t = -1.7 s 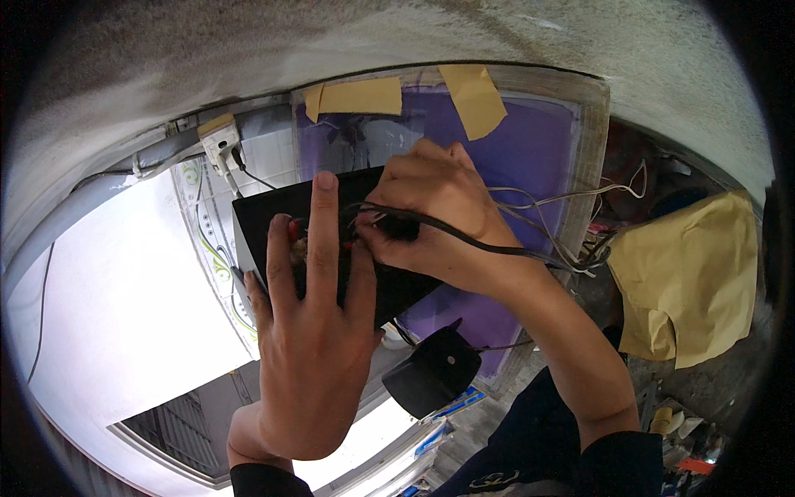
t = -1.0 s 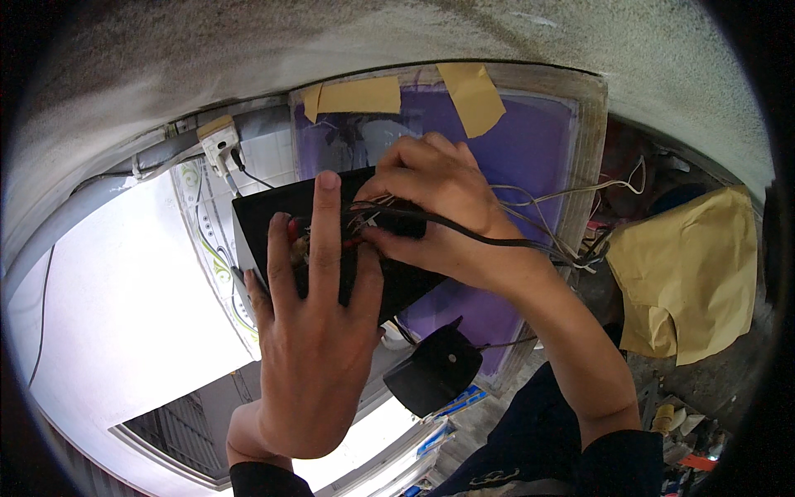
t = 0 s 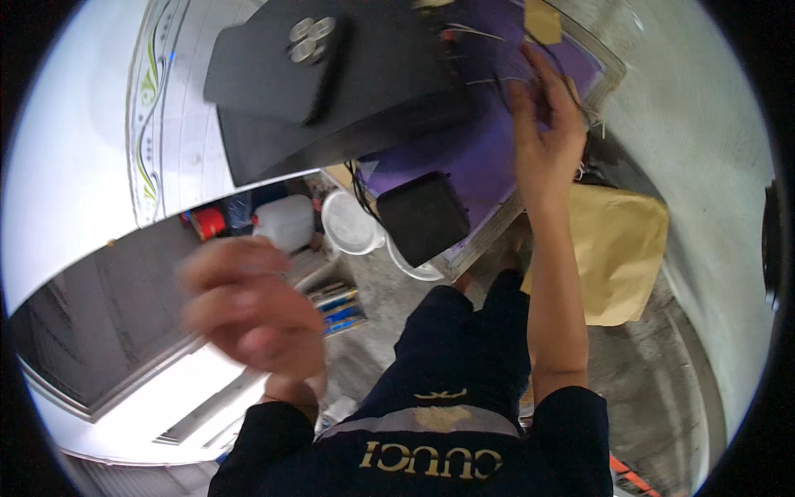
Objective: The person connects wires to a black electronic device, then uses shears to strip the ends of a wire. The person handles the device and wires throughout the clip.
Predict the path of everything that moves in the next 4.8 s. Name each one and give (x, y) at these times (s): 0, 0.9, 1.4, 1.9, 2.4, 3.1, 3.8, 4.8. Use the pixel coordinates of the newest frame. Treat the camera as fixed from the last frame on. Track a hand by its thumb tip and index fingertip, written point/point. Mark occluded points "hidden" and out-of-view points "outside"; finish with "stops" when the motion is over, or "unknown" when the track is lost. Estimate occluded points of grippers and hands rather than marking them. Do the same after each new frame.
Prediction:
small black satellite speaker: hidden hidden (277, 73) (277, 73) (286, 45) (249, 73) hidden hidden
thin pale speaker wire: (588, 116) (588, 116) (588, 116) (588, 116) (588, 116) (588, 116) (553, 178) (570, 156)
left hand: (259, 349)/(248, 284) (513, 276)/(451, 201) (514, 255)/(455, 200) (333, 185)/(278, 172) (306, 57)/(292, 45) (340, 227)/(334, 217) (525, 177)/(538, 167) (538, 137)/(532, 119)
right hand: (516, 91)/(524, 56) (512, 183)/(523, 147) (515, 172)/(523, 135) (523, 164)/(527, 128) (514, 166)/(522, 130) (646, 232)/(628, 200) (570, 154)/(564, 143) (598, 142)/(588, 137)

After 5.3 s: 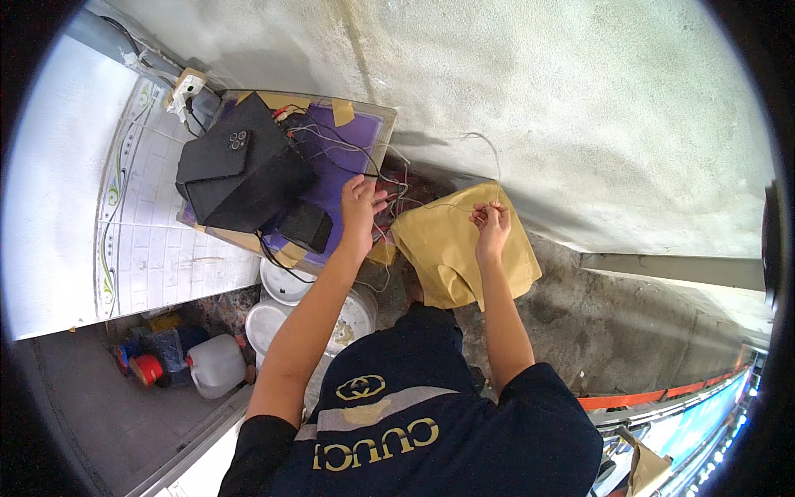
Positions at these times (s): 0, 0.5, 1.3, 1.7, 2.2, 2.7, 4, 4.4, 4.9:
thin pale speaker wire: (460, 207) (459, 272) (435, 272) (421, 268) (407, 270) (431, 267) (417, 282) (412, 280) (338, 387)
left hand: (372, 184)/(364, 178) (441, 239)/(436, 221) (393, 221)/(417, 220) (368, 250)/(399, 206) (403, 278)/(397, 261) (408, 283)/(402, 285) (400, 288)/(403, 278) (396, 287)/(403, 278) outside
right hand: (489, 206)/(491, 204) (489, 267)/(491, 266) (450, 288)/(455, 285) (443, 272)/(440, 256) (412, 270)/(411, 263) (489, 238)/(479, 239) (495, 261)/(490, 243) (441, 286)/(447, 261) (433, 261)/(429, 257)

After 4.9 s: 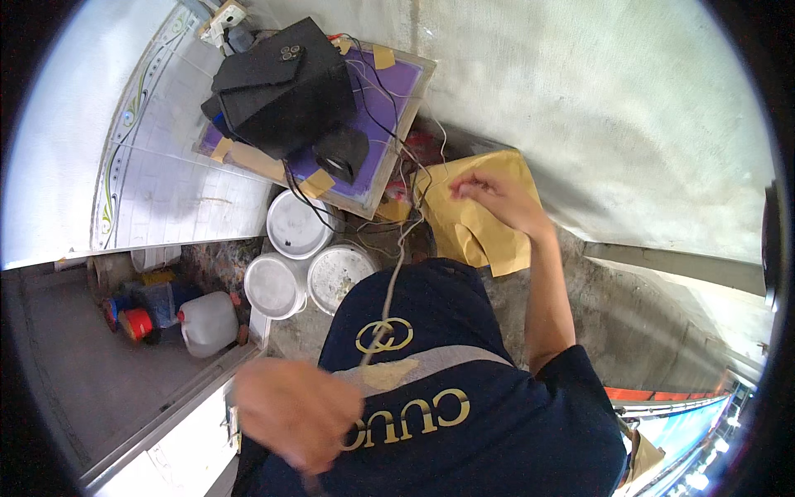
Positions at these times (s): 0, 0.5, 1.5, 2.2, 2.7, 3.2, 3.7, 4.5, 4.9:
small black satellite speaker: (215, 111) (215, 111) (215, 111) (215, 111) (201, 112) (144, 124) (47, 263) (76, 391) (92, 455)
thin pale speaker wire: (390, 292) (380, 300) (438, 104) (432, 33) (455, 85) (465, 145) (124, 181) (125, 164) (81, 219)
left hand: (312, 464)/(331, 461) (267, 464)/(279, 459) (440, 256)/(444, 237) (184, 40)/(170, 24) (219, 127)/(193, 107) (163, 129)/(129, 126) (66, 243)/(34, 260) (85, 388)/(57, 399) unknown
right hand: (468, 199)/(462, 197) (433, 192)/(429, 189) (449, 70)/(445, 67) (442, 11)/(435, 1) (475, 88)/(473, 80) (479, 128)/(483, 130) (347, 121)/(340, 110) (184, 82)/(183, 82) (40, 164)/(40, 162)

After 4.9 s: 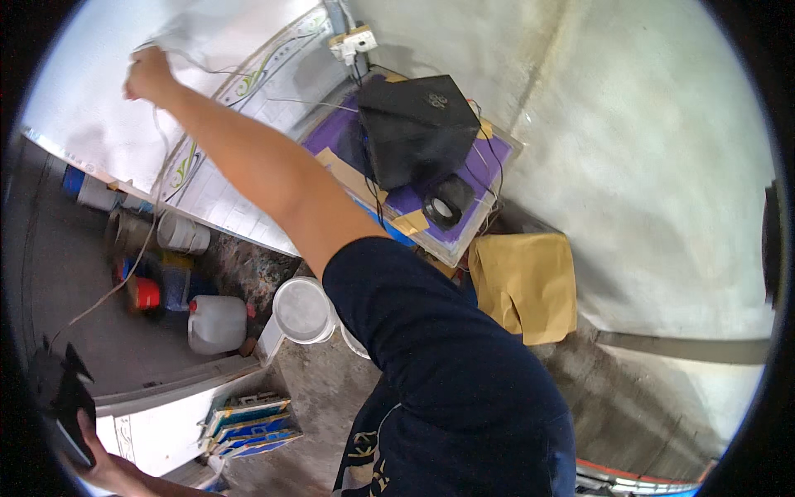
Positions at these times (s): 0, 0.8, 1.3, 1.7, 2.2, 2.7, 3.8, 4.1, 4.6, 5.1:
small black satellite speaker: (62, 398) outside outside outside outside outside outside outside hidden hidden
thin pale speaker wire: (161, 155) (307, 433) outside outside outside outside outside outside outside hidden
right hand: (130, 77)/(128, 75) (306, 397)/(312, 398) outside outside outside outside outside outside outside unknown

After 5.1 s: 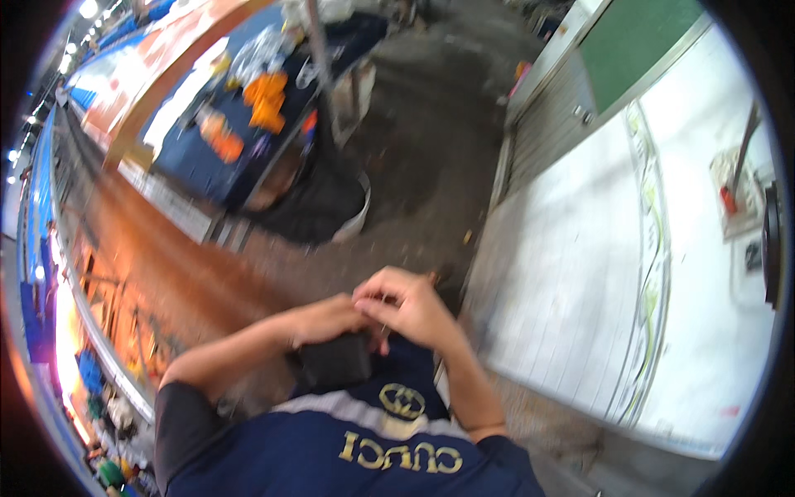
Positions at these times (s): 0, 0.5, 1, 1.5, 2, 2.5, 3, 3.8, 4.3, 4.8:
small black satellite speaker: (333, 360) (447, 146) (454, 32) outside outside outside outside outside outside outside
thin pale speaker wire: (373, 317) (455, 104) (469, 30) outside outside outside outside outside outside outside
left hand: (379, 310)/(391, 329) (464, 119)/(469, 130) (468, 25)/(469, 32) outside outside outside outside outside outside outside
right hand: (366, 303)/(360, 291) (465, 113)/(460, 113) (472, 32)/(469, 33) outside outside outside outside outside outside outside

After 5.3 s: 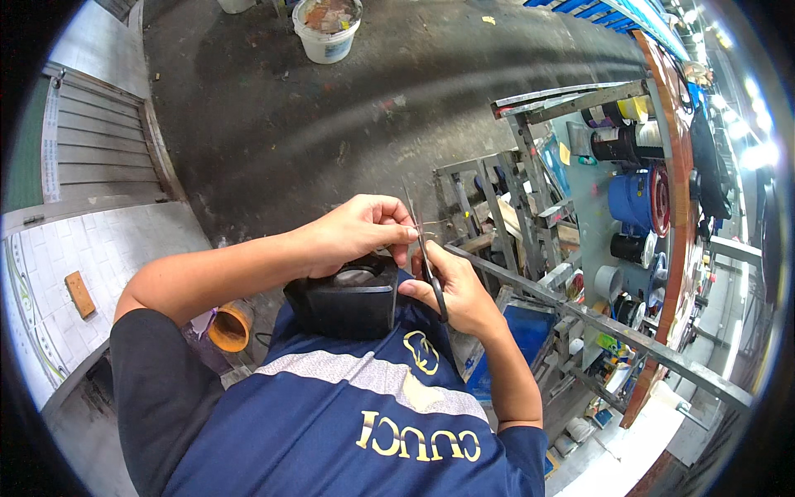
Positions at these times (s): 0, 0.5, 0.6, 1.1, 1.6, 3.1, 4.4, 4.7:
thin pale speaker wire: (420, 230) (428, 250) (427, 248) (439, 238) (430, 239) (410, 206) (413, 210) (417, 222)
black-handled metal shears: (424, 252) (465, 239) (473, 235) (503, 228) (504, 235) (437, 228) (437, 232) (434, 242)
left hand: (419, 234)/(414, 236) (422, 240)/(415, 244) (423, 239)/(415, 245) (426, 243)/(425, 244) (425, 220)/(421, 225) (406, 211)/(415, 220) (411, 215)/(415, 225) (417, 222)/(413, 234)
right hand: (396, 289)/(415, 272) (424, 265)/(434, 243) (428, 254)/(441, 232) (455, 241)/(470, 226) (451, 242)/(468, 228) (433, 249)/(452, 227) (424, 254)/(447, 239) (415, 271)/(438, 249)

